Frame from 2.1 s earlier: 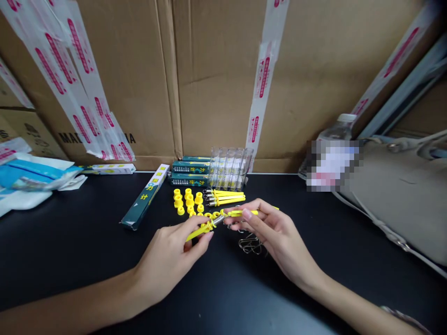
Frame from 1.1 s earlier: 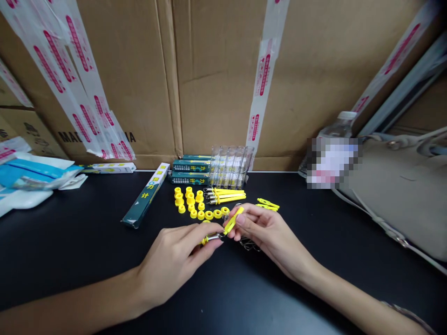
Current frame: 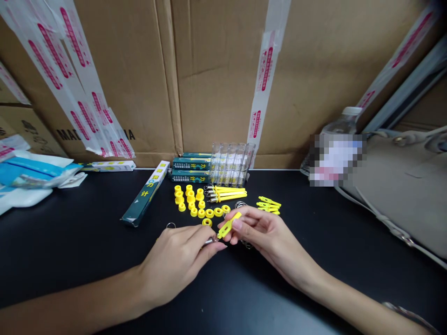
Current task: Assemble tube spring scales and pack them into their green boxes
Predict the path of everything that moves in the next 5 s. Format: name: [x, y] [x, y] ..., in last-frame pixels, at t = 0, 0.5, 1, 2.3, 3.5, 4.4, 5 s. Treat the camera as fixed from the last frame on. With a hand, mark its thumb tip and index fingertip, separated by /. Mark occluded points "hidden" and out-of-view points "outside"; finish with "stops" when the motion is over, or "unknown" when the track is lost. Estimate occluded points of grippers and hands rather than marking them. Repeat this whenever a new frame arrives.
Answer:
yellow plunger rod with spring and hook: [203, 242] [196, 241] [184, 245] [199, 244] [190, 239] [200, 245] [200, 245]
flat yellow slotted hanger piece: [229, 225] [225, 237] [226, 242] [232, 232] [232, 225] [236, 221] [235, 223]
left hand: [220, 243]/[211, 250] [216, 241]/[210, 252] [219, 248]/[214, 260] [223, 241]/[217, 251] [221, 240]/[217, 241] [227, 249]/[225, 233] [220, 244]/[221, 243]
right hand: [232, 221]/[225, 221] [229, 248]/[217, 239] [242, 243]/[220, 237] [227, 237]/[225, 231] [231, 225]/[228, 220] [236, 215]/[236, 222] [234, 226]/[229, 207]

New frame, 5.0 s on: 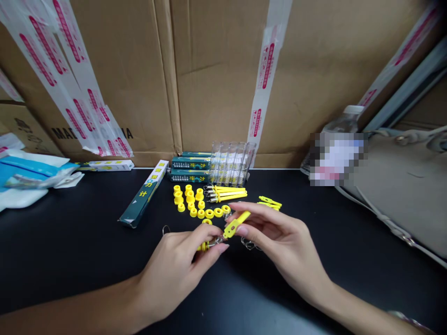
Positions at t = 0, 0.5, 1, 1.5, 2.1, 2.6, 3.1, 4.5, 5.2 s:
yellow plunger rod with spring and hook: [200, 247] [201, 249] [205, 249] [205, 251] [192, 250] [189, 252] [203, 250] stops
flat yellow slotted hanger piece: [236, 224] [234, 225] [233, 226] [231, 227] [232, 229] [233, 233] [234, 227] [236, 220] [236, 220]
left hand: [221, 245]/[221, 245] [223, 248]/[222, 250] [227, 249]/[226, 250] [222, 249]/[225, 248] [226, 251]/[218, 257] [225, 252]/[214, 265] [221, 245]/[221, 247] [217, 242]/[219, 237] [219, 244]/[219, 252]
right hand: [235, 228]/[230, 208] [232, 225]/[227, 211] [228, 226]/[226, 215] [230, 227]/[221, 213] [230, 228]/[227, 222] [229, 232]/[230, 233] [235, 223]/[231, 226] [236, 218]/[231, 209] [233, 224]/[229, 214]

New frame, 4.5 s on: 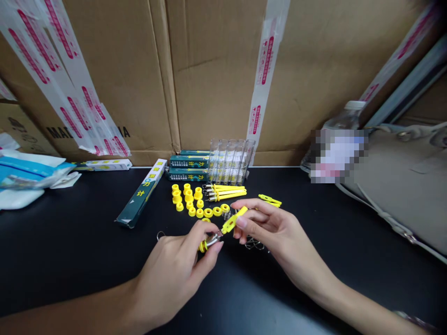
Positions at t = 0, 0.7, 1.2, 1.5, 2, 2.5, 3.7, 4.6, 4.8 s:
yellow plunger rod with spring and hook: [200, 248] [202, 248] [207, 250] [214, 254] [221, 260] [207, 254] [208, 243] [216, 231] [216, 231]
flat yellow slotted hanger piece: [234, 220] [234, 220] [234, 224] [231, 228] [230, 236] [231, 228] [238, 219] [247, 200] [247, 200]
left hand: [215, 242]/[218, 237] [217, 244]/[217, 252] [223, 249]/[217, 261] [225, 254]/[220, 264] [228, 261]/[220, 268] [234, 260]/[217, 256] [216, 244]/[219, 245] [218, 232]/[221, 227] [219, 231]/[221, 227]
right hand: [234, 218]/[230, 208] [231, 224]/[228, 214] [231, 224]/[225, 218] [229, 228]/[218, 223] [227, 237]/[214, 237] [230, 231]/[220, 227] [235, 224]/[234, 214] [247, 201]/[244, 193] [247, 202]/[240, 191]

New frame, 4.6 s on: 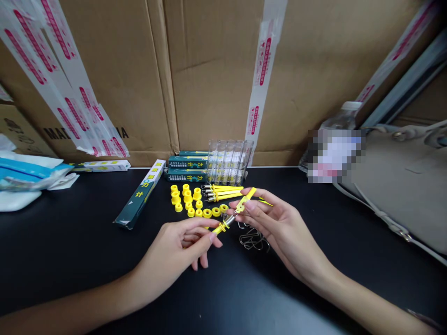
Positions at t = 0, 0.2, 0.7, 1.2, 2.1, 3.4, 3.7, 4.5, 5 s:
yellow plunger rod with spring and hook: [215, 232] [215, 231] [209, 237] [211, 241] [222, 235] [219, 246] [189, 274] [166, 283] [168, 281]
flat yellow slotted hanger piece: [245, 200] [245, 201] [247, 202] [251, 201] [257, 191] [249, 198] [225, 224] [214, 216] [216, 217]
left hand: [217, 233]/[220, 228] [218, 231]/[220, 228] [218, 228]/[221, 227] [222, 233]/[223, 230] [223, 246]/[229, 232] [221, 255]/[228, 235] [225, 243]/[223, 227] [211, 216]/[202, 230] [212, 218]/[205, 233]
right hand: [246, 202]/[242, 194] [245, 203]/[239, 192] [245, 201]/[243, 202] [249, 199]/[247, 200] [259, 190]/[254, 180] [241, 209]/[235, 213] [221, 235]/[222, 234] [225, 224]/[238, 223] [235, 215]/[232, 214]

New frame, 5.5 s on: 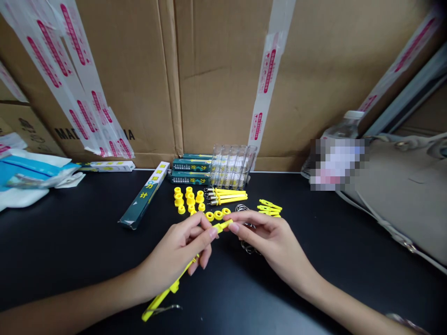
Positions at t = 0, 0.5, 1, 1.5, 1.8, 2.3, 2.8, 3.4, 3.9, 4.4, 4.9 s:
yellow plunger rod with spring and hook: [178, 279] [180, 284] [183, 287] [195, 273] [200, 267] [205, 260] [216, 259] [206, 282] [215, 294] [218, 291] [234, 289]
flat yellow slotted hanger piece: [221, 226] [224, 230] [223, 233] [240, 225] [243, 218] [243, 219] [243, 220] [231, 240] [230, 238] [226, 230] [218, 226]
clear plastic scale tube: [216, 166] [216, 166] [216, 166] [216, 166] [216, 166] [215, 164] [198, 169] [202, 196] [200, 202] [195, 197] [196, 198]
left hand: [219, 228]/[210, 242] [223, 235]/[216, 249] [228, 242]/[214, 255] [189, 201]/[200, 219] [211, 174]/[209, 161] [216, 171]/[214, 166] [205, 172]/[202, 171] [209, 195]/[206, 195] [211, 202]/[205, 201] [206, 197]/[201, 198] [204, 197]/[200, 199]
right hand: [229, 225]/[223, 220] [225, 238]/[219, 233] [223, 239]/[216, 244] [237, 221]/[237, 234] [241, 217]/[238, 227] [242, 216]/[235, 218] [241, 220]/[230, 220] [223, 243]/[226, 247] [228, 234]/[238, 238] [228, 247]/[231, 210] [228, 238]/[225, 212]

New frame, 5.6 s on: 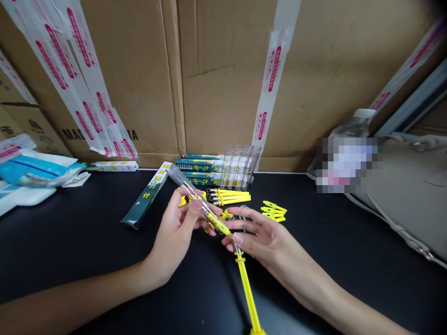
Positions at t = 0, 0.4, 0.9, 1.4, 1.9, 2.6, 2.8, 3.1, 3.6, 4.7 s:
yellow plunger rod with spring and hook: [248, 290] [246, 294] [248, 304] [256, 281] [244, 274] [229, 253] [224, 252] [221, 242] [221, 242] [220, 227]
flat yellow slotted hanger piece: [219, 224] [219, 224] [217, 224] [212, 215] [208, 211] [198, 202] [194, 201] [195, 194] [198, 200] [185, 185]
clear plastic scale tube: [197, 197] [201, 198] [201, 200] [200, 197] [201, 200] [196, 197] [194, 196] [196, 197] [202, 206] [197, 199]
left hand: [207, 196]/[203, 199] [207, 198]/[205, 191] [205, 195]/[207, 185] [204, 191]/[205, 184] [206, 197]/[208, 188] [201, 195]/[204, 188] [195, 190]/[200, 186] [203, 198]/[205, 189] [210, 208]/[211, 196] [202, 201]/[203, 194]
right hand: [231, 235]/[227, 213] [228, 239]/[218, 241] [229, 241]/[218, 251] [231, 242]/[212, 228] [228, 253]/[218, 225] [225, 281]/[218, 219] [230, 305]/[217, 214] [223, 286]/[218, 216] [221, 255]/[223, 227] [227, 259]/[220, 232]

